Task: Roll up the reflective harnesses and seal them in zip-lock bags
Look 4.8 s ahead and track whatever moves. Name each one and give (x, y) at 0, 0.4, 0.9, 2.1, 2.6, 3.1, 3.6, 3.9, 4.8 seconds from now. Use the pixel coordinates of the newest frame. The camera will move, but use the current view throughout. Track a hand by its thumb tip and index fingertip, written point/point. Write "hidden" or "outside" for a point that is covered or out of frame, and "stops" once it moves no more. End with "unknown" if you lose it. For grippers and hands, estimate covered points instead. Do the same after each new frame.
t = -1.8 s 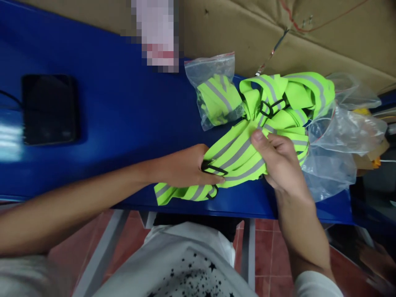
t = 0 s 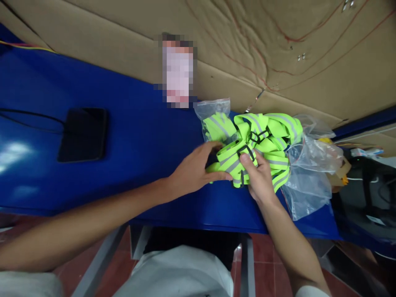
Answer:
neon green reflective harness: (234, 163) (240, 158) (225, 158) (230, 172) (224, 160) (223, 155) (216, 149) (217, 148) (215, 153)
clear zip-lock bag: (317, 154) (317, 154) (317, 154) (242, 129) (238, 120) (236, 120) (236, 121) (239, 123) (245, 136)
left hand: (234, 175)/(223, 154) (227, 161)/(226, 137) (234, 179)/(229, 153) (234, 189)/(231, 158) (232, 170)/(225, 148) (229, 161)/(217, 144) (223, 153)/(209, 141) (223, 153)/(210, 136) (225, 163)/(211, 150)
right hand: (240, 154)/(238, 149) (249, 160)/(250, 150) (236, 162)/(227, 152) (243, 152)/(238, 146) (248, 153)/(242, 147) (253, 152)/(250, 149) (241, 157)/(240, 155) (240, 158)/(241, 158) (227, 161)/(230, 156)

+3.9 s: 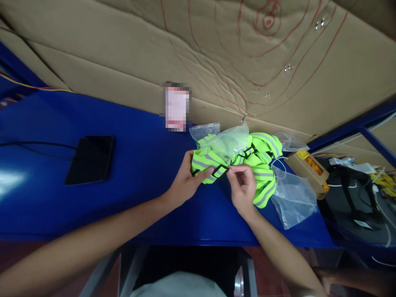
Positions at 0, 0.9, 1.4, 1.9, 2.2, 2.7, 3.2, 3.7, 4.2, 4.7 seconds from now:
neon green reflective harness: (210, 164) (209, 169) (209, 162) (213, 170) (214, 167) (213, 160) (212, 158) (210, 154) (209, 171) (214, 168)
clear zip-lock bag: (226, 144) (233, 153) (224, 130) (225, 140) (218, 145) (209, 146) (206, 144) (202, 149) (210, 169) (218, 169)
left hand: (214, 168)/(203, 155) (217, 178)/(205, 167) (215, 168)/(205, 155) (208, 164)/(209, 153) (215, 166)/(218, 161) (214, 168)/(218, 163) (211, 164)/(216, 163) (213, 162)/(225, 173) (208, 192)/(218, 158) (221, 183)/(217, 147)
right hand: (229, 172)/(230, 172) (219, 175)/(221, 171) (216, 177)/(220, 172) (211, 183)/(209, 174) (213, 181)/(213, 175) (222, 166)/(216, 170) (205, 183)/(218, 169) (211, 173)/(217, 170) (215, 174)/(217, 178) (230, 176)/(213, 171)

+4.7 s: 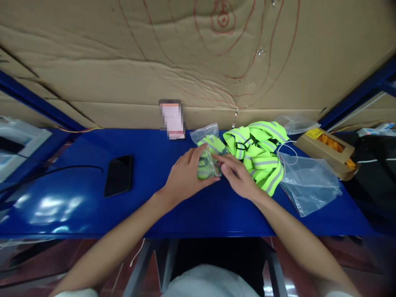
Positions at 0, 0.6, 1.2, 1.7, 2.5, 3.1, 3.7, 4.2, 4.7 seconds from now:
neon green reflective harness: (208, 164) (200, 205) (197, 196) (196, 214) (191, 207) (195, 192) (197, 189) (195, 188) (198, 190)
clear zip-lock bag: (209, 164) (200, 205) (198, 196) (196, 215) (194, 207) (195, 191) (197, 187) (194, 186) (198, 188)
left hand: (219, 177)/(208, 145) (206, 175)/(215, 173) (195, 165)/(197, 170) (200, 186)/(202, 177) (208, 175)/(210, 176) (198, 160)/(204, 165) (195, 155)/(204, 160) stops
right hand: (220, 169)/(208, 167) (213, 184)/(206, 184) (226, 164)/(229, 173) (211, 183)/(213, 182) (217, 177)/(214, 171) (219, 180)/(220, 179) (220, 170)/(226, 176) stops

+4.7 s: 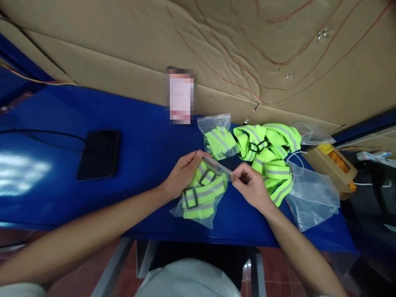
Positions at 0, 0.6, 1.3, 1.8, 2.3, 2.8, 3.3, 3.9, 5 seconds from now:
neon green reflective harness: (202, 191) (205, 198) (206, 204) (206, 210) (205, 213) (204, 215) (208, 205) (214, 146) (210, 153)
clear zip-lock bag: (202, 190) (203, 196) (205, 202) (204, 208) (203, 214) (203, 216) (207, 206) (216, 147) (210, 154)
left hand: (207, 151)/(212, 159) (211, 155)/(217, 162) (214, 161)/(221, 164) (216, 167)/(224, 169) (219, 172)/(226, 172) (218, 173)/(219, 178) (222, 192)/(226, 168) (207, 137)/(188, 119) (209, 149)/(193, 125)
right hand: (231, 174)/(236, 180) (231, 176)/(234, 179) (227, 178)/(232, 182) (226, 181)/(230, 185) (222, 181)/(225, 183) (221, 182)/(225, 186) (228, 175)/(228, 181) (244, 168)/(238, 158) (239, 157)/(233, 140)

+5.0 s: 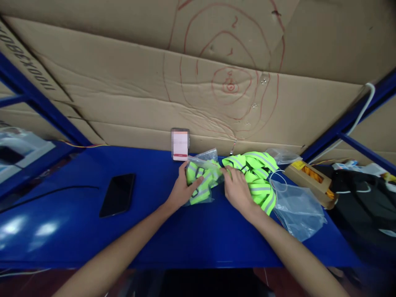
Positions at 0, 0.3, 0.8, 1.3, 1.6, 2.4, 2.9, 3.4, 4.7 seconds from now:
neon green reflective harness: (202, 180) (203, 180) (207, 177) (216, 172) (231, 172) (217, 172) (199, 168) stops
clear zip-lock bag: (202, 181) (202, 181) (208, 179) (217, 173) (232, 172) (218, 174) (198, 166) stops
neon green reflective harness: (234, 163) (232, 168) (231, 170) (245, 146) (251, 146) (229, 161) (209, 187) (209, 190) (204, 194)
left hand: (202, 177)/(189, 161) (202, 177)/(189, 162) (201, 171)/(190, 159) (211, 165)/(203, 155) (224, 162)/(216, 153) (212, 170)/(208, 162) (202, 190)/(205, 178) (213, 215)/(209, 177) (189, 202)/(169, 175)
right hand: (226, 181)/(221, 168) (226, 172)/(233, 153) (225, 186)/(227, 161) (240, 159)/(243, 141) (246, 158)/(248, 139) (227, 173)/(224, 156) (212, 181)/(209, 177) (212, 191)/(211, 181) (259, 184)/(240, 193)

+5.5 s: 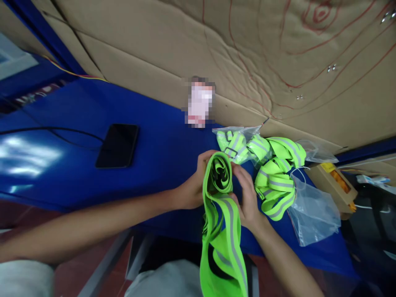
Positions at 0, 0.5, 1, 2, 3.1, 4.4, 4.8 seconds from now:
neon green reflective harness: (220, 202) (231, 200) (238, 191) (203, 208) (204, 193) (216, 191) (216, 194)
left hand: (226, 202)/(220, 157) (234, 204)/(230, 160) (225, 174)/(232, 159) (221, 194)/(231, 157) (225, 162)/(222, 161) (224, 178)/(225, 152) (224, 191)/(229, 156)
right hand: (227, 194)/(234, 169) (241, 177)/(243, 161) (248, 174)/(252, 164) (237, 169)/(230, 173) (220, 185)/(232, 156) (232, 177)/(250, 150) (234, 180)/(234, 159)

